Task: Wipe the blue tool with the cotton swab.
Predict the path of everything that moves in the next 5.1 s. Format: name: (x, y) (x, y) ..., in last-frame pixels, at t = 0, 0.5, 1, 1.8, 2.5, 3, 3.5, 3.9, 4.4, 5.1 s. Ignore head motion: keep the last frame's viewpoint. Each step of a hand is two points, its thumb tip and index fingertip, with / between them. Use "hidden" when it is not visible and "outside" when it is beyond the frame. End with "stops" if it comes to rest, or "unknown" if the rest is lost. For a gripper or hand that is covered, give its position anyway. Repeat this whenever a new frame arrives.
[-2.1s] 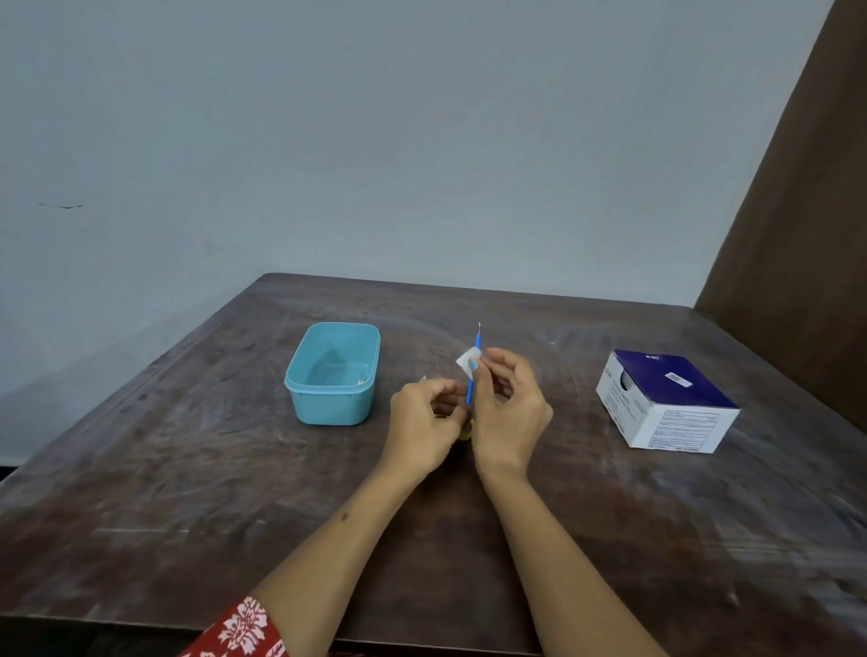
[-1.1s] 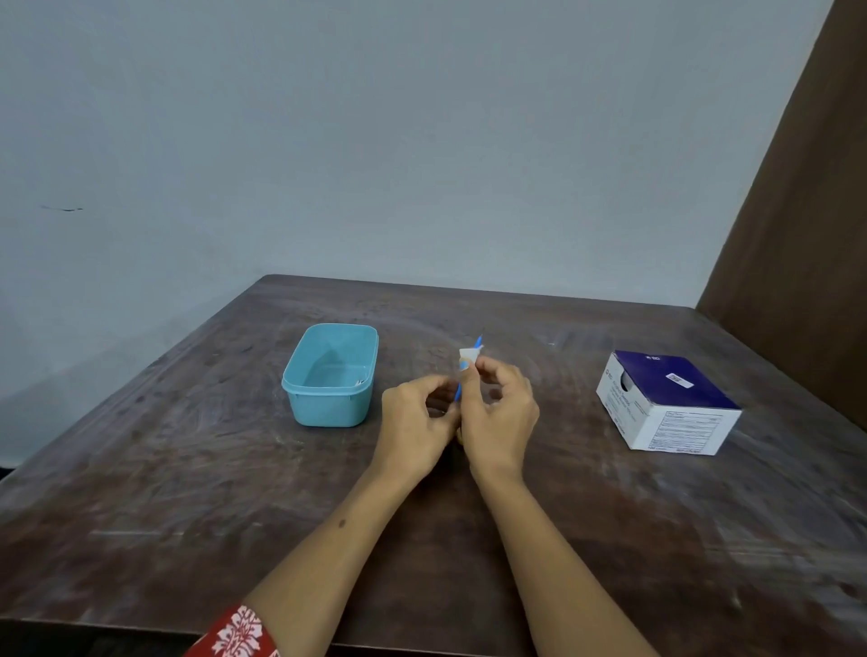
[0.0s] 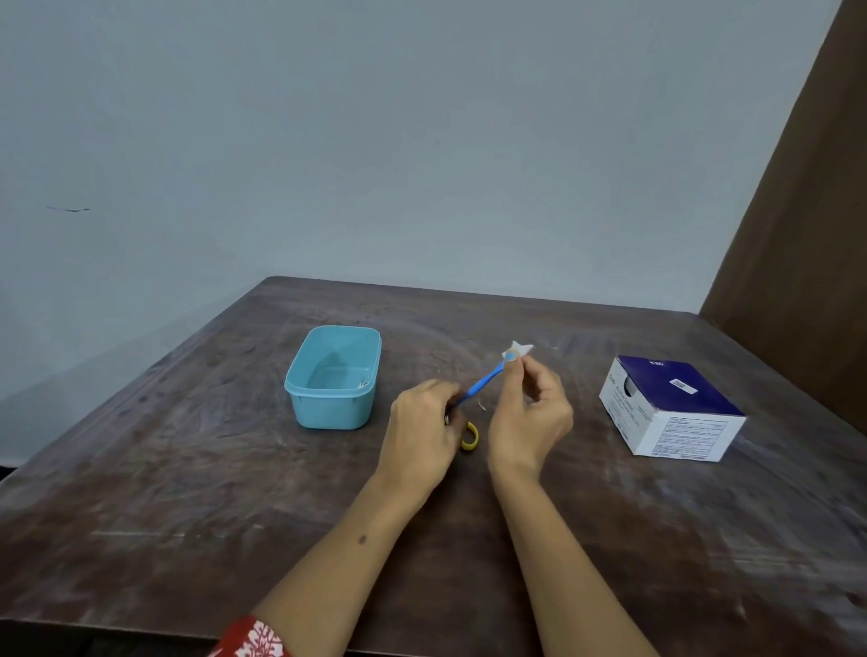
blue tool with metal tip: (477, 386) (471, 380) (473, 369) (472, 362) (476, 363) (448, 366) (449, 374) stops
white cotton swab pad: (518, 351) (485, 356) (477, 358) (472, 361) (474, 359) (456, 367) hidden hidden hidden hidden
left hand: (458, 408)/(468, 387) (466, 402)/(467, 383) (458, 395)/(466, 381) (456, 399)/(466, 388) (458, 400)/(469, 390) (452, 362)/(443, 348) (447, 359)/(442, 344) (439, 355)/(437, 342) stops
right hand: (514, 355)/(513, 352) (480, 361)/(481, 360) (473, 363)/(473, 363) (469, 366)/(486, 347) (470, 360)/(470, 354) (461, 376)/(453, 370) (449, 382)/(448, 385) (445, 378)/(443, 378) (452, 392)/(450, 399) (450, 391)/(450, 405)

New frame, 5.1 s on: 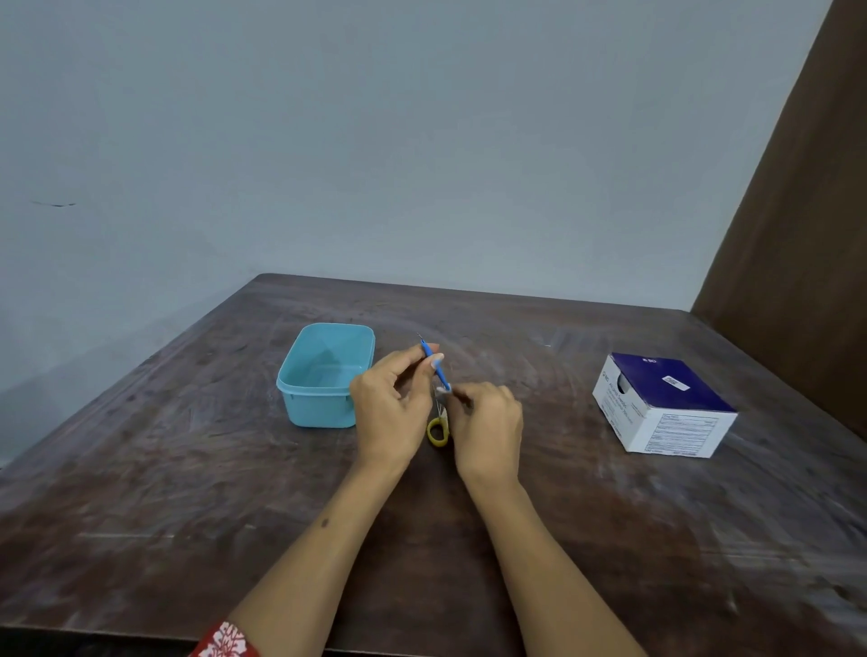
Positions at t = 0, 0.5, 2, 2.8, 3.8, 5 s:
blue tool with metal tip: (439, 371) (439, 371) (438, 365) (436, 366) (421, 349) (460, 386)
white cotton swab pad: hidden hidden hidden hidden (461, 374) (470, 358)
left hand: (435, 353)/(435, 340) (435, 355)/(435, 340) (437, 360)/(437, 343) (434, 363)/(433, 343) (425, 353)/(422, 337) (454, 400)/(462, 376)
right hand: (445, 389)/(445, 403) (438, 388)/(438, 384) (437, 389)/(438, 390) (434, 387)/(435, 378) (457, 377)/(458, 368) (471, 359)/(469, 357)

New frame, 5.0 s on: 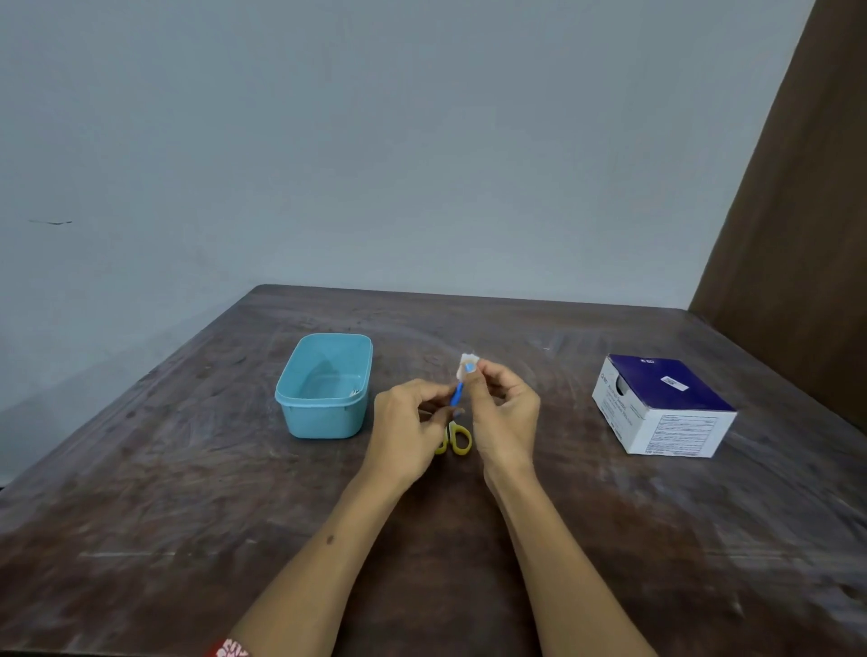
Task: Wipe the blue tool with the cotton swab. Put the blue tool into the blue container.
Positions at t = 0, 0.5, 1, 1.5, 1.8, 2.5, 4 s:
blue tool with metal tip: (458, 393) (461, 393) (463, 389) (455, 372) (454, 368) (444, 366) (334, 390)
white cotton swab pad: (467, 364) (476, 362) (480, 359) (454, 370) (450, 373) hidden (468, 376)
left hand: (453, 407)/(460, 383) (451, 409)/(462, 380) (461, 406)/(462, 384) (449, 398)/(457, 384) (442, 397)/(457, 390) (441, 370)/(433, 351) (338, 375)/(331, 368)
right hand: (468, 366)/(466, 364) (477, 357)/(474, 362) (479, 358)/(477, 360) (451, 374)/(455, 372) (444, 377)/(446, 375) (439, 384)/(442, 377) (467, 383)/(470, 376)

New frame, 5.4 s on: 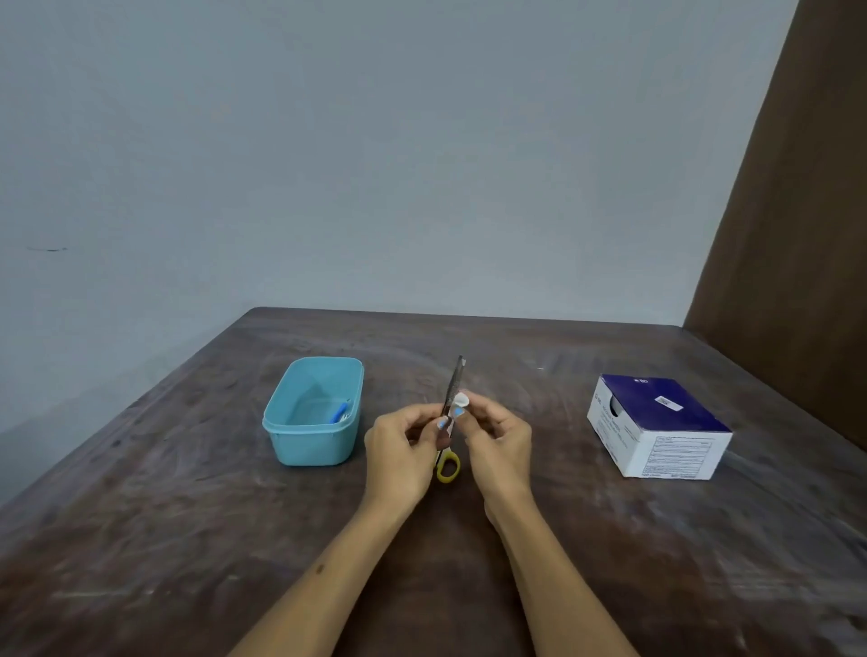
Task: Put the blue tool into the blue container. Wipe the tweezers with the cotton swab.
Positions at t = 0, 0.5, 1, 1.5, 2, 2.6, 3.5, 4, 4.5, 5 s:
metal tweezers: (451, 393) (454, 397) (449, 397) (464, 407) (459, 405) (446, 397) (462, 412) (461, 410) (452, 399) (460, 399)
left hand: (438, 420)/(452, 409) (437, 426)/(448, 411) (441, 424)/(450, 419) (453, 437)/(461, 435) (451, 436)/(462, 430) (440, 428)/(455, 419) (449, 443)/(463, 438) (448, 442)/(462, 435) (440, 434)/(456, 425) (448, 434)/(461, 426)
right hand: (456, 412)/(455, 391) (464, 401)/(459, 404) (474, 399)/(469, 385) (470, 405)/(497, 389) (461, 402)/(481, 382) (444, 404)/(442, 402) (466, 396)/(463, 399) (463, 395)/(462, 401) (453, 402)/(450, 413) (461, 395)/(459, 404)

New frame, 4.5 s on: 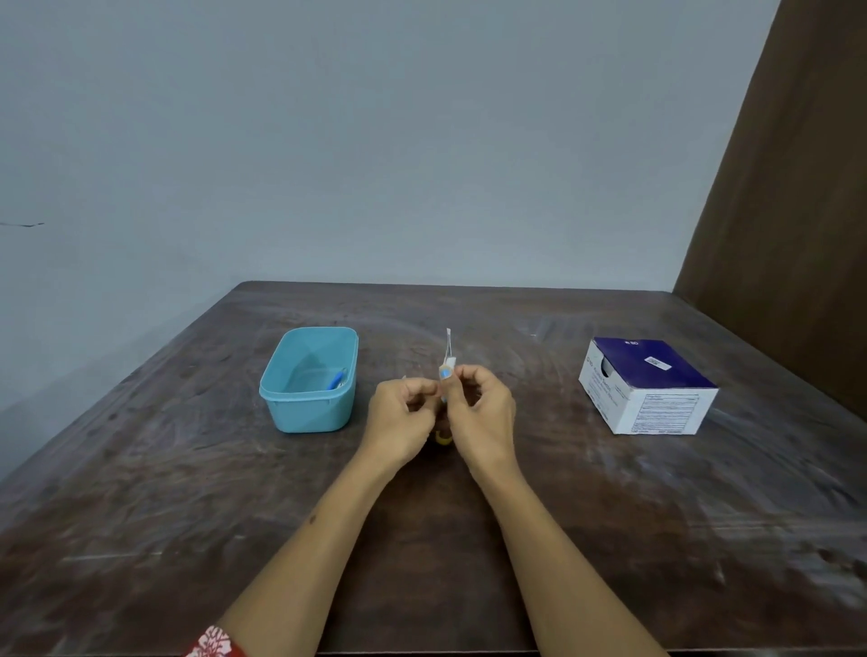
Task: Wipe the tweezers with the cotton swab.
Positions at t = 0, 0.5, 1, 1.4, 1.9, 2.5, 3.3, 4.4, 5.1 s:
white cotton swab pad: (447, 366) (457, 361) (461, 358) (463, 356) (452, 365) (451, 364) (441, 370) (433, 378) (435, 383)
left hand: (437, 399)/(452, 390) (444, 398)/(457, 390) (444, 404)/(456, 398) (447, 409)/(460, 404) (439, 404)/(454, 402) (440, 406)/(452, 404) (432, 361)/(424, 346) (427, 362)/(426, 353) (428, 364)/(428, 355)
right hand: (448, 367)/(446, 378) (456, 359)/(454, 369) (459, 355)/(454, 368) (461, 354)/(454, 371) (445, 363)/(441, 373) (444, 363)/(444, 369) (438, 378)/(434, 372) (433, 385)/(430, 385) (433, 384)/(430, 387)

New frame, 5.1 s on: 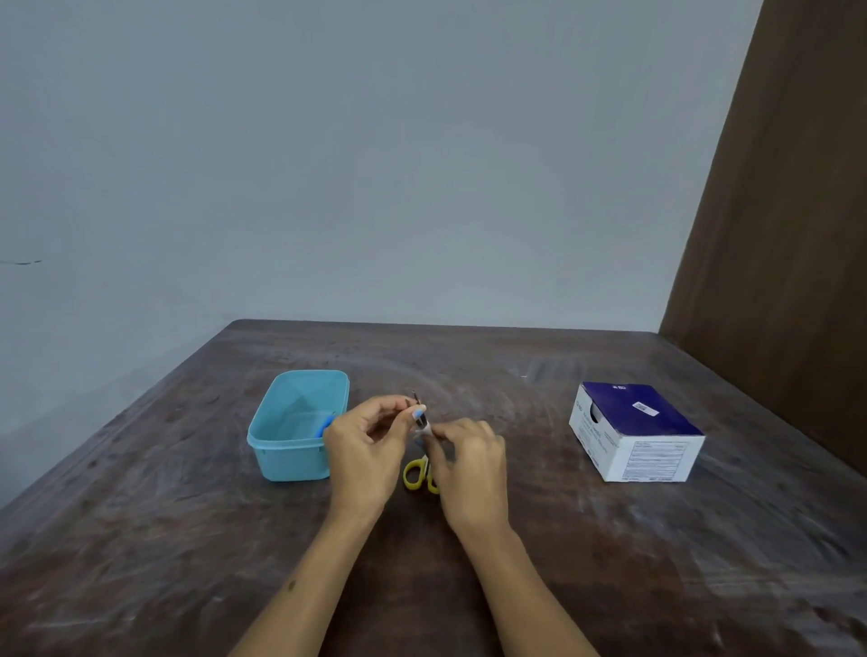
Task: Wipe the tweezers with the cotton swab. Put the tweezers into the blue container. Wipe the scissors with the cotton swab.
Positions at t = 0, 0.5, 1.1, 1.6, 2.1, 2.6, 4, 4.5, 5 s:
white cotton swab pad: (425, 429) (425, 427) (430, 435) (437, 437) (450, 423) (459, 419) (474, 413) (464, 411) (463, 395)
metal tweezers: (423, 421) (422, 419) (424, 420) (418, 413) (301, 412) hidden (311, 425) stops
yellow-handled scissors: (424, 463) (424, 463) (424, 463) (424, 463) (424, 463) (424, 463) (438, 404) (446, 408) (455, 420)
left hand: (418, 411)/(418, 402) (417, 410)/(417, 401) (417, 408)/(417, 401) (409, 402)/(409, 392) (308, 373)/(305, 377) (301, 387)/(305, 388) (449, 426)/(436, 399) (455, 431)/(447, 409) (457, 443)/(454, 418)
right hand: (423, 430)/(421, 433) (421, 437)/(418, 435) (433, 431)/(427, 432) (443, 432)/(436, 434) (449, 426)/(449, 429) (460, 421)/(463, 420) (467, 417)/(469, 406) (464, 418)/(453, 409) (468, 397)/(469, 394)

